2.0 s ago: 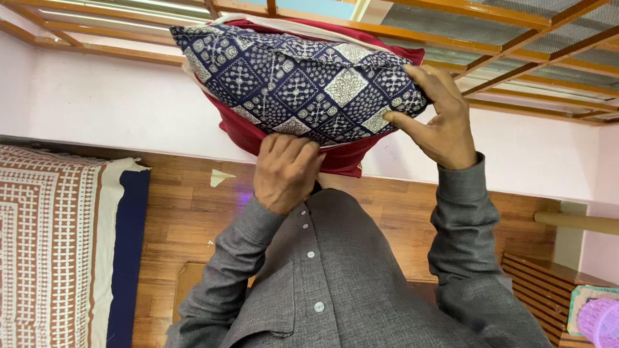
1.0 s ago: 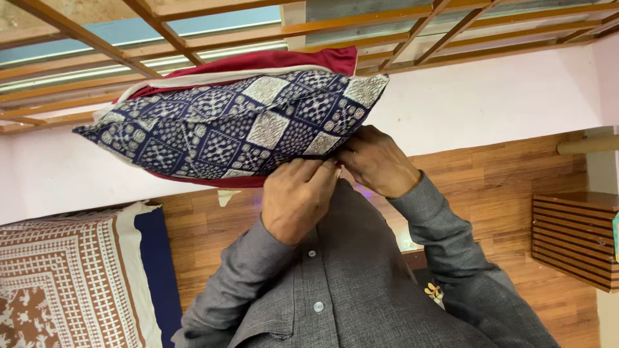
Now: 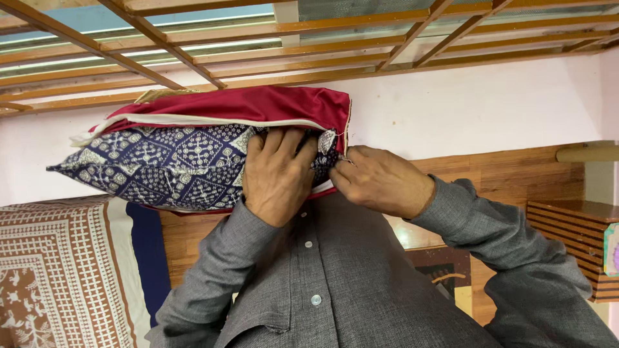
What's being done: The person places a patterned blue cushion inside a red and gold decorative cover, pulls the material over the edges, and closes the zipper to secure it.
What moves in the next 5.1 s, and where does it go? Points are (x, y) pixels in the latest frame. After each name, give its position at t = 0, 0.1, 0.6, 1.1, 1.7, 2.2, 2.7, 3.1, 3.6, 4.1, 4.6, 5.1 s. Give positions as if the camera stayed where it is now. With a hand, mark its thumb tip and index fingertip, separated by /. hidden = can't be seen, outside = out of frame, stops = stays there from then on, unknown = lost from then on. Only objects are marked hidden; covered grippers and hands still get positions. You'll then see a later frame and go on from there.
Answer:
blue patterned cushion: (198, 166) (192, 157) (230, 111) (236, 109) (231, 109) (237, 104) (236, 110) (217, 118) (252, 123) (213, 109) (243, 99) (242, 96)
red and gold cushion cover: (242, 104) (237, 94) (270, 41) (280, 47) (284, 52) (297, 49) (303, 60) (286, 68) (289, 72) (251, 63) (239, 52) (250, 47)
left hand: (306, 164)/(314, 137) (302, 152)/(310, 124) (338, 111)/(350, 72) (365, 93)/(350, 90) (381, 134)/(386, 104) (363, 101)/(384, 77) (376, 111)/(372, 90) (374, 117)/(359, 104) (228, 85)/(217, 70) (160, 77)/(162, 65) (148, 94)/(144, 86) (161, 62)/(159, 42)
right hand: (351, 181)/(349, 173) (348, 174)/(344, 160) (380, 130)/(371, 124) (324, 155)/(332, 128) (323, 156)/(329, 137) (339, 141)/(340, 128) (351, 144)/(357, 138) (378, 117)/(383, 100) (388, 133)/(390, 124) (211, 174)/(199, 156) (175, 118)/(176, 93) (161, 126)/(163, 88)

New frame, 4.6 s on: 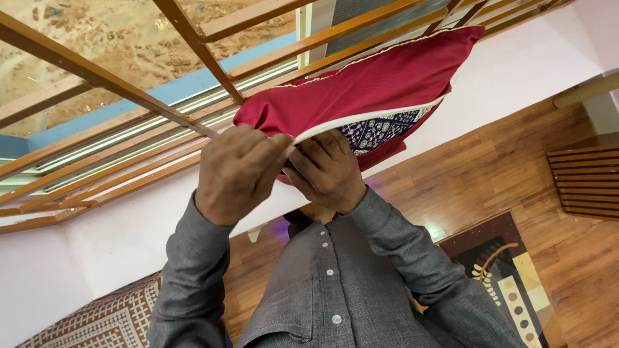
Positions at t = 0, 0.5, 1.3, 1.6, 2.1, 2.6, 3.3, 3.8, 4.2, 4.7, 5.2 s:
blue patterned cushion: (363, 133) (356, 131) (355, 143) (343, 151) (335, 158) (307, 161) (346, 143) (337, 151) stops
red and gold cushion cover: (353, 95) (359, 88) (358, 102) (358, 101) (353, 110) (329, 110) (331, 107) (337, 112) (339, 109) stops
left hand: (290, 152)/(283, 146) (279, 121)/(280, 105) (266, 156)/(272, 142) (283, 170)/(281, 153) (282, 153)/(282, 141) (228, 187)/(210, 164) (242, 196)/(235, 189) (273, 199)/(259, 176) (256, 176)/(250, 169) (252, 185)/(251, 178) (264, 194)/(255, 194)
right hand: (287, 167)/(289, 145) (280, 178)/(285, 144) (320, 193)/(319, 169) (383, 124)/(385, 106) (373, 133)/(362, 123) (317, 164)/(322, 135) (265, 163)/(264, 153) (276, 184)/(275, 177) (290, 174)/(280, 162) (290, 177)/(280, 166) (289, 174)/(283, 167)

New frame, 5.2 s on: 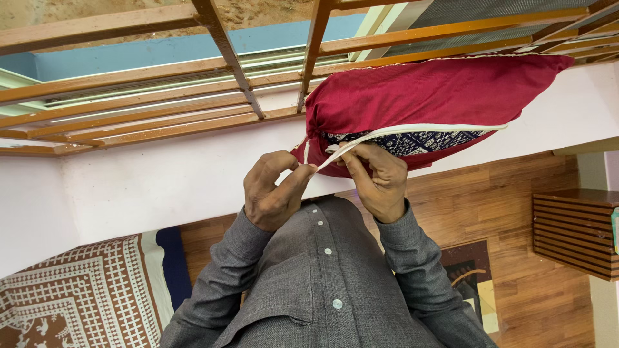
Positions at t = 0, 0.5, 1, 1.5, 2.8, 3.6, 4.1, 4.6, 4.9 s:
blue patterned cushion: (408, 142) (412, 139) (405, 142) (412, 138) (406, 132) (412, 135) (417, 138) stops
red and gold cushion cover: (423, 101) (422, 98) (417, 101) (418, 95) (419, 90) (423, 91) (428, 92) (429, 90) (432, 91)
left hand: (317, 169)/(311, 166) (311, 170)/(307, 166) (313, 149)/(323, 148) (325, 151)/(324, 140) (320, 149)/(325, 147) (319, 162)/(330, 158) (345, 144)/(352, 156) (345, 144)/(349, 147) (343, 141)/(340, 136)
right hand: (346, 155)/(342, 147) (343, 150)/(340, 136) (324, 161)/(316, 145) (324, 144)/(323, 122) (325, 160)/(331, 144) (347, 157)/(352, 151) (336, 173)/(345, 166) (345, 167)/(352, 157) (349, 162)/(354, 153)

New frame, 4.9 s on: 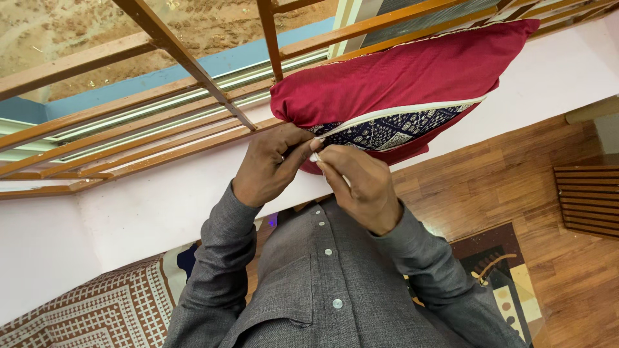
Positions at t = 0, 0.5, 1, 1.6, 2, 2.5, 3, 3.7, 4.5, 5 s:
blue patterned cushion: (389, 131) (401, 124) (411, 124) (402, 121) (398, 126) (399, 126) (398, 129) (396, 133) stops
left hand: (316, 146)/(315, 141) (321, 160)/(310, 143) (315, 147)/(311, 131) (319, 144)/(316, 134) (310, 143)/(315, 147) (301, 137)/(312, 136) (314, 149)/(316, 140) (313, 129)/(308, 127) (301, 149)/(286, 134) (321, 159)/(305, 145)
right hand: (322, 165)/(324, 155) (316, 133)/(314, 120) (321, 134)/(322, 127) (328, 141)/(320, 123) (319, 154)/(325, 143) (320, 153)/(334, 155) (321, 152)/(330, 150) (325, 167)/(336, 176) (332, 182)/(337, 174) (326, 166)/(334, 155)

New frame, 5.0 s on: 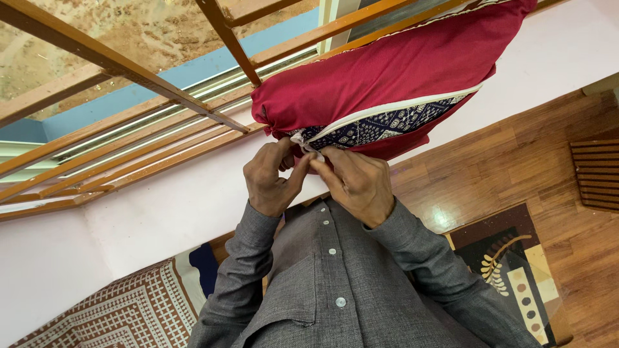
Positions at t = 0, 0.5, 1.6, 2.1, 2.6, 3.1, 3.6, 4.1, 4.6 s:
blue patterned cushion: (384, 125) (382, 126) (380, 128) (381, 123) (353, 112) (373, 146) (370, 188) (380, 184) (392, 179)
red and gold cushion cover: (384, 77) (380, 79) (383, 89) (388, 74) (355, 62) (375, 101) (378, 140) (413, 131) (430, 131)
left hand: (312, 156)/(294, 142) (311, 171)/(313, 155) (326, 150)/(307, 104) (326, 120)/(327, 111) (292, 100)/(252, 70) (315, 157)/(257, 121) (311, 197)/(270, 133) (361, 180)/(342, 122) (350, 182)/(325, 106)
right hand: (316, 163)/(323, 150) (323, 165)/(327, 164) (477, 102)/(502, 73) (488, 71)/(486, 65) (451, 66)/(490, 20) (445, 79)/(483, 26) (483, 128)/(471, 97) (510, 111)/(468, 83) (512, 128)/(482, 99)

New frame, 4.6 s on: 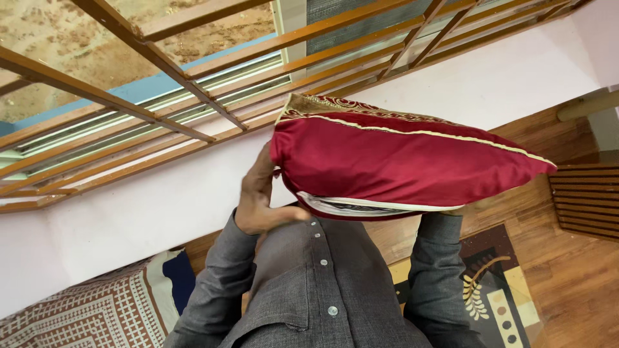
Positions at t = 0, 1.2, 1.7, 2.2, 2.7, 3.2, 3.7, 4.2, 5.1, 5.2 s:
red and gold cushion cover: (392, 162) (374, 212) (345, 184) (343, 178) (339, 178) (342, 175) (334, 172) (317, 153) (317, 165) (318, 162)
left hand: (309, 213)/(284, 141) (286, 197)/(326, 160) (262, 165)/(263, 167) (261, 169)/(257, 171) (254, 191)/(243, 188) (273, 199)/(269, 202) (277, 203)/(277, 211) (241, 167)/(243, 177) (251, 177)/(249, 183) (280, 154)/(278, 150)
right hand: (473, 160)/(449, 129) (405, 265)/(426, 242) (374, 229)/(401, 224) (374, 221)/(407, 220) (373, 219)/(408, 221) (377, 218)/(417, 220) (352, 196)/(358, 170) (310, 168)/(324, 141) (313, 121)/(332, 96) (315, 123)/(333, 98)

